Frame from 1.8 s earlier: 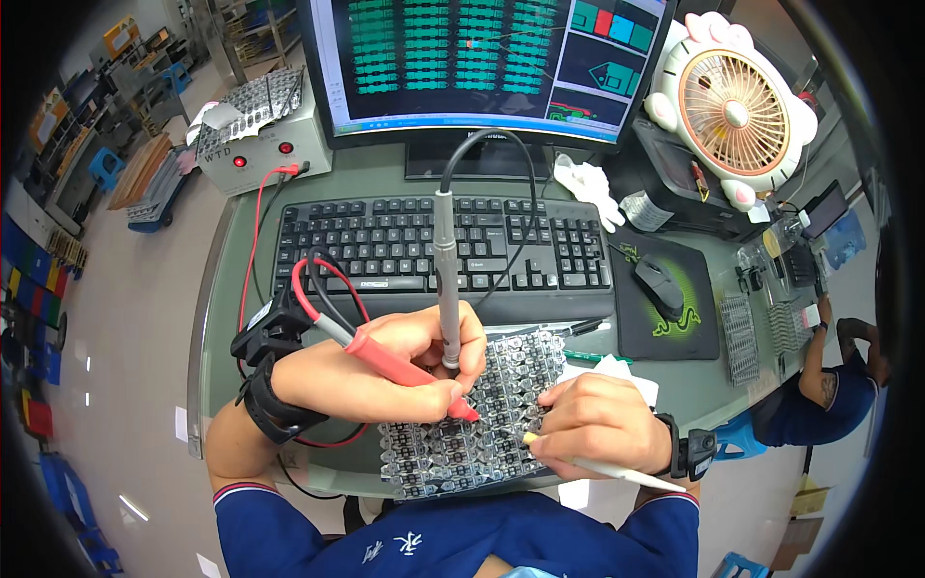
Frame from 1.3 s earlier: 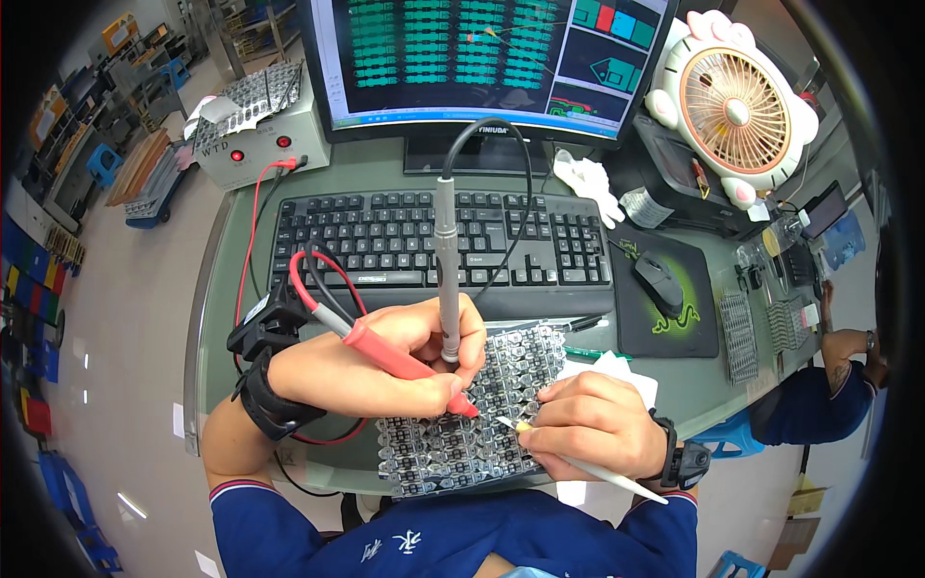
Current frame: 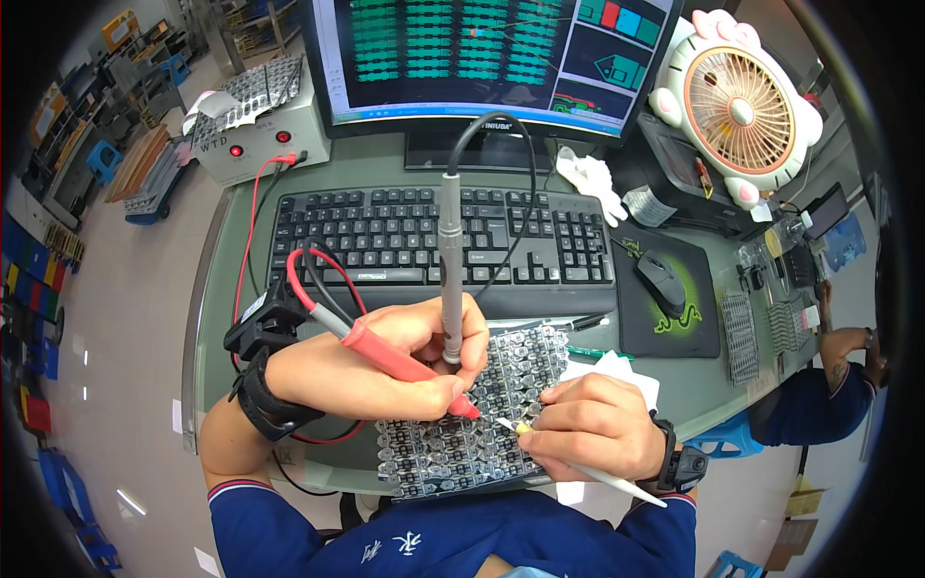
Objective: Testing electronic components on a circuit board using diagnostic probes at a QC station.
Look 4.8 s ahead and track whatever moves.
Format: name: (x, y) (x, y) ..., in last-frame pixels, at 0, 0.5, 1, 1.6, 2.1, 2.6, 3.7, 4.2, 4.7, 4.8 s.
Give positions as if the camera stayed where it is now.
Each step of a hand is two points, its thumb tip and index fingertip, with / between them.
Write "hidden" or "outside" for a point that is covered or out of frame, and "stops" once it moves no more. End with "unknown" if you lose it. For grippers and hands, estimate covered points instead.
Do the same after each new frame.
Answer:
red test probe: (399, 363) (398, 363) (401, 362) (399, 360) (397, 356) (404, 348) (263, 261) (453, 409) (392, 367) (397, 382)
gray test probe: (451, 269) (450, 268) (453, 266) (449, 269) (443, 274) (456, 268) (286, 205) (606, 348) (643, 364) (639, 375)
white scalpel with yellow collar: (590, 470) (611, 454) (599, 464) (648, 426) (589, 302) (639, 302) (657, 294) (650, 382) (669, 350) (666, 359)
left hand: (453, 395)/(467, 367) (455, 395)/(465, 366) (458, 394)/(468, 361) (460, 394)/(469, 362) (462, 390)/(465, 363) (467, 388)/(470, 360) (316, 258)/(321, 312) (522, 440)/(478, 454) (466, 409)/(453, 376) (469, 421)/(455, 385)
right hand: (538, 444)/(529, 433) (534, 453)/(565, 441) (521, 453)/(559, 445) (570, 419)/(593, 395) (565, 289)/(568, 284) (597, 271)/(593, 271) (613, 267)/(599, 268) (590, 376)/(567, 360) (636, 360)/(646, 345) (630, 374)/(639, 356)

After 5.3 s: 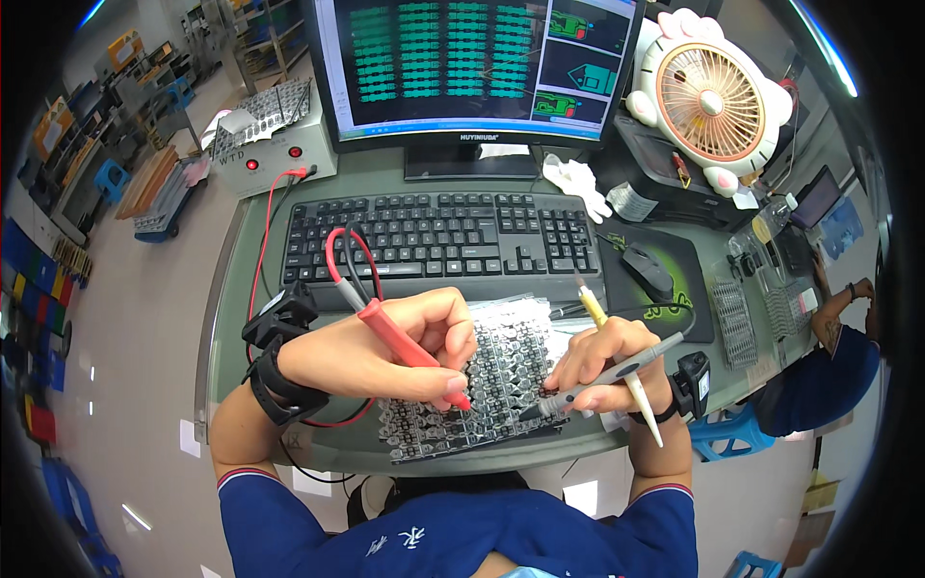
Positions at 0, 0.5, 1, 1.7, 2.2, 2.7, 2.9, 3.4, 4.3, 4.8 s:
gray test probe: (604, 379) (596, 379) (596, 372) (609, 358) (612, 365) (598, 376) (605, 365) (601, 354) (433, 282) (435, 278)
white scalpel with yellow collar: (622, 363) (614, 364) (612, 362) (625, 355) (624, 357) (616, 366) (623, 353) (623, 351) (583, 466) (584, 467)
right hand: (568, 412)/(593, 376) (559, 411)/(585, 375) (558, 399)/(578, 373) (572, 369)/(592, 355) (576, 371)/(597, 365) (561, 397)/(584, 371) (567, 382)/(590, 361) (560, 364)/(581, 352) (526, 447)/(549, 435) (524, 448)/(546, 433)

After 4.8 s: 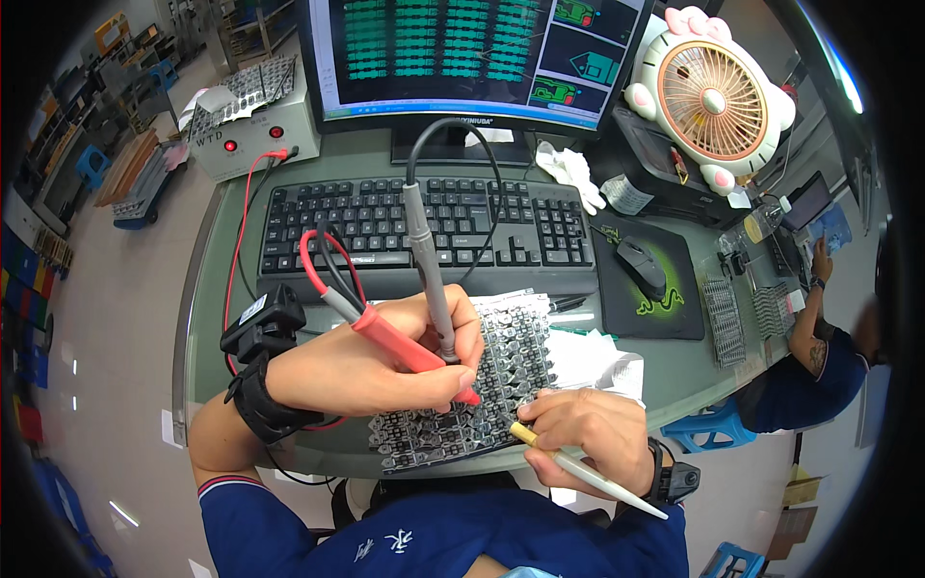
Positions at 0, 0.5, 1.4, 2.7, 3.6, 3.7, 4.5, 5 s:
red test probe: (405, 348) (400, 343) (391, 334) (313, 348) (387, 317) (392, 310) (363, 311) (368, 330)
gray test probe: (429, 272) (425, 266) (416, 256) (308, 303) (571, 274) (546, 286) (569, 345) (565, 346)
white scalpel with yellow collar: (585, 471) (590, 467) (587, 466) (608, 350) (629, 271) (609, 285) (623, 332) (616, 336)
black and silver circuit board panel: (464, 384) (464, 384) (464, 384) (472, 253) (459, 370) (456, 366) (466, 357) (467, 360)
right hand: (521, 452)/(547, 437) (526, 451)/(548, 437) (524, 454)/(539, 433) (559, 301)/(540, 286) (571, 241)/(564, 257) (556, 256)/(552, 266) (569, 334)/(585, 318) (557, 344)/(574, 325)

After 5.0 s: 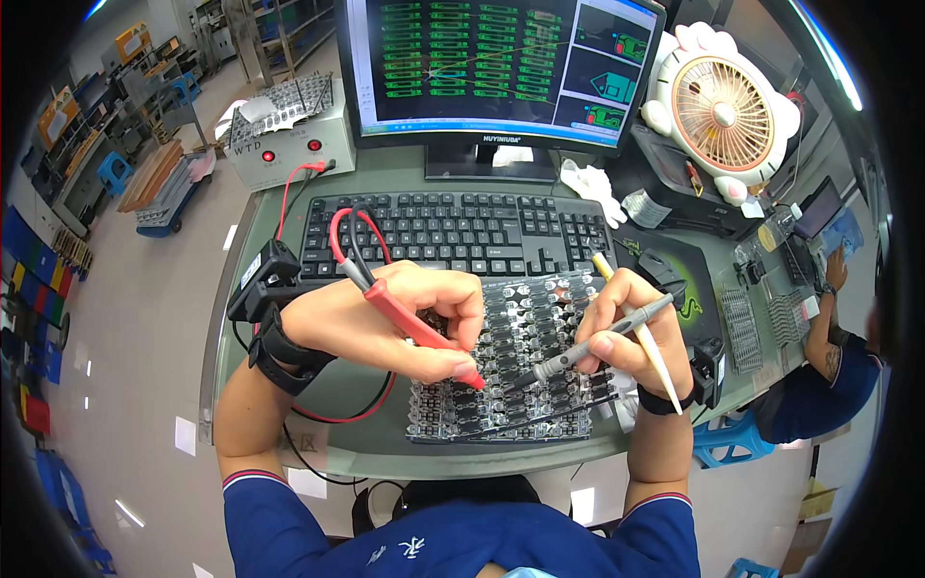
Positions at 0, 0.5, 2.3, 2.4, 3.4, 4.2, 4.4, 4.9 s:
gray test probe: (596, 342) (595, 343) (442, 269) stops
white scalpel with yellow collar: (642, 332) (640, 333) (591, 444) (591, 444) (589, 446) (587, 448) (587, 448) (581, 453)
left hand: (462, 373)/(455, 351) (461, 374)/(455, 352) (473, 363)/(464, 345) (473, 363)/(464, 345) (474, 368)/(473, 342) stops
right hand: (589, 341)/(603, 324) (586, 345)/(602, 327) (538, 435)/(551, 419) (539, 435)/(552, 419) (536, 433)/(551, 420) (536, 435)/(550, 422) stops

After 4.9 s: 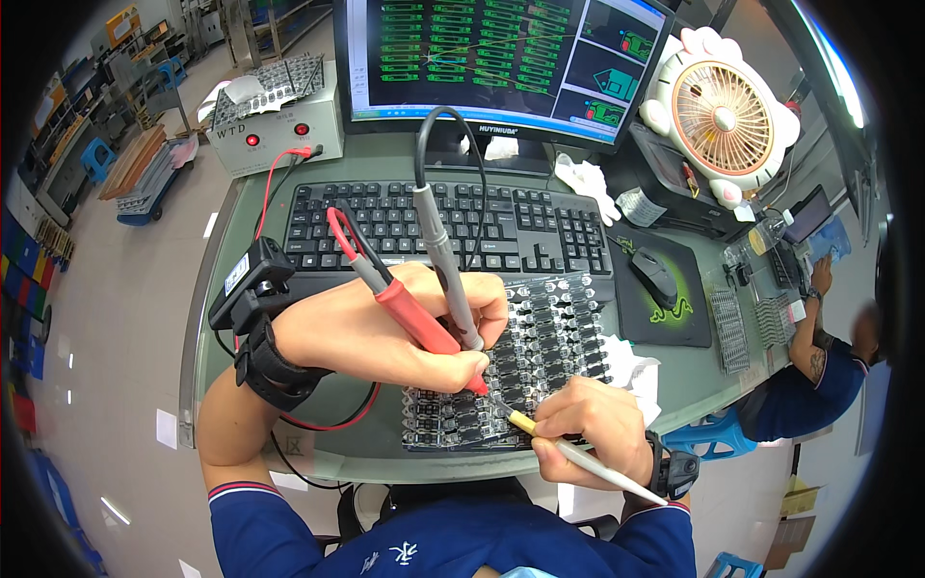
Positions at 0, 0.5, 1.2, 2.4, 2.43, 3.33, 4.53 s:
red test probe: (422, 324) (418, 321) (411, 334) (394, 340) (400, 338) (397, 337) (356, 236)
gray test probe: (445, 266) (436, 261) (613, 350) (645, 224) (629, 234) (615, 246) (590, 181)
white scalpel with yellow collar: (584, 458) (572, 323) (625, 357) (652, 269) (642, 270) (632, 281) (624, 217)
black and silver circuit board panel: (506, 363) (504, 371) (507, 360) (529, 354) (534, 352) (519, 351) (537, 305)
left hand: (477, 375)/(473, 345) (475, 364)/(472, 341) (466, 379)/(455, 355) (458, 374)/(446, 352) (456, 376)/(444, 354) (453, 374)/(438, 354) (385, 193)/(383, 234)
right hand: (532, 440)/(546, 428) (486, 325)/(477, 275) (565, 361)/(590, 343) (630, 236)/(630, 239) (618, 242)/(618, 244) (609, 252)/(604, 262) (572, 206)/(558, 190)

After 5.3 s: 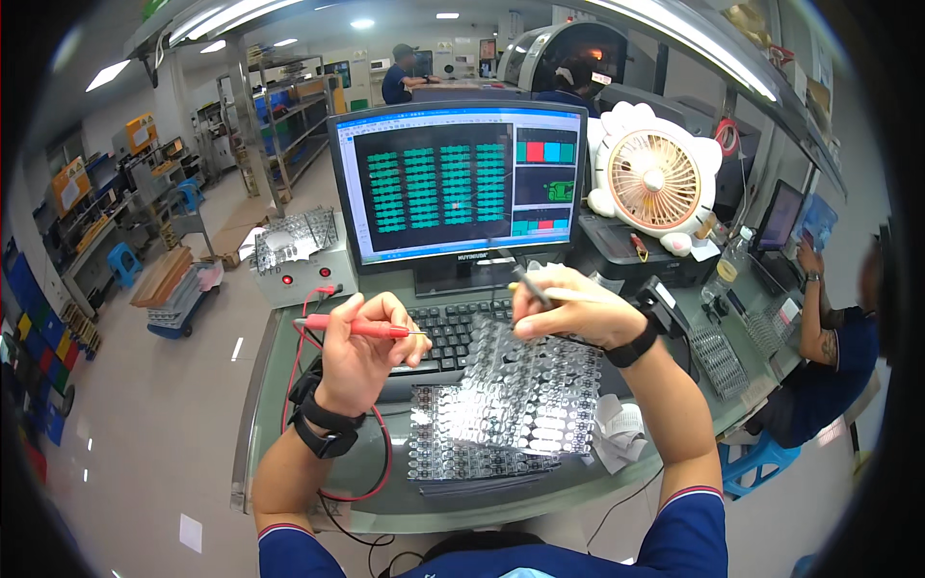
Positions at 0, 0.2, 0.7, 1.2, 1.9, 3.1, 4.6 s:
red test probe: (358, 328) (386, 359) (394, 364) (408, 385) stops
gray test probe: (533, 289) (472, 333) (514, 325) (594, 326) (552, 395) (494, 365) (427, 343)
white scalpel with yellow collar: (556, 293) (499, 326) (547, 330) (619, 321) (573, 386) (531, 364) (549, 472)
black and silver circuit board panel: (526, 387) (502, 419) (469, 414) (459, 418) (458, 417) (461, 419) (465, 424)
left hand: (358, 288)/(391, 332) (395, 325)/(431, 375) (433, 361)/(434, 388) (447, 409)/(448, 412) (446, 418)/(437, 406) (448, 420)/(448, 408) (453, 411)/(444, 403)
right hand: (516, 335)/(521, 322) (472, 377)/(481, 358) (503, 366)/(522, 349) (593, 288)/(572, 318) (540, 395)/(551, 385) (487, 392)/(494, 352) (529, 470)/(501, 454)

